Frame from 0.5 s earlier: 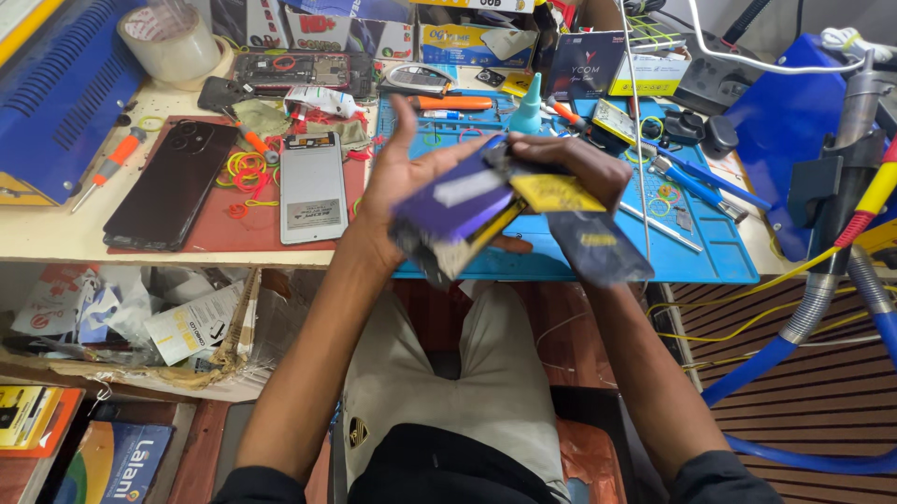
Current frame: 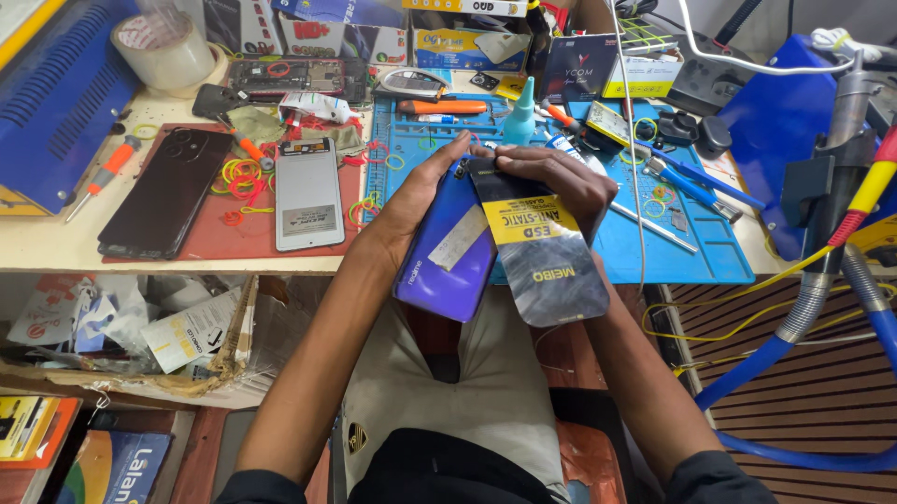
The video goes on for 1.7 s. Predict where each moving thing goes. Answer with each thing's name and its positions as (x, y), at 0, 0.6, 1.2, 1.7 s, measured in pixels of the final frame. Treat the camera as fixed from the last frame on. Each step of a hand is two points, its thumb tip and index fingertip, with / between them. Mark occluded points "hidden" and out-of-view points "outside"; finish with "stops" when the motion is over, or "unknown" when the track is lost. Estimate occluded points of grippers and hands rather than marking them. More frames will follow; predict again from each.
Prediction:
purple-blue Realme smartphone: (453, 241) (446, 222) (447, 216) (481, 226)
screen protector with yellow ESD label: (537, 238) (510, 130) (497, 179) hidden
left hand: (464, 133)/(490, 153) (419, 125)/(439, 141) (417, 126)/(440, 136) (445, 131)/(460, 134)
right hand: (496, 185)/(505, 160) (497, 207)/(513, 169) (492, 205)/(506, 163) (499, 165)/(484, 142)

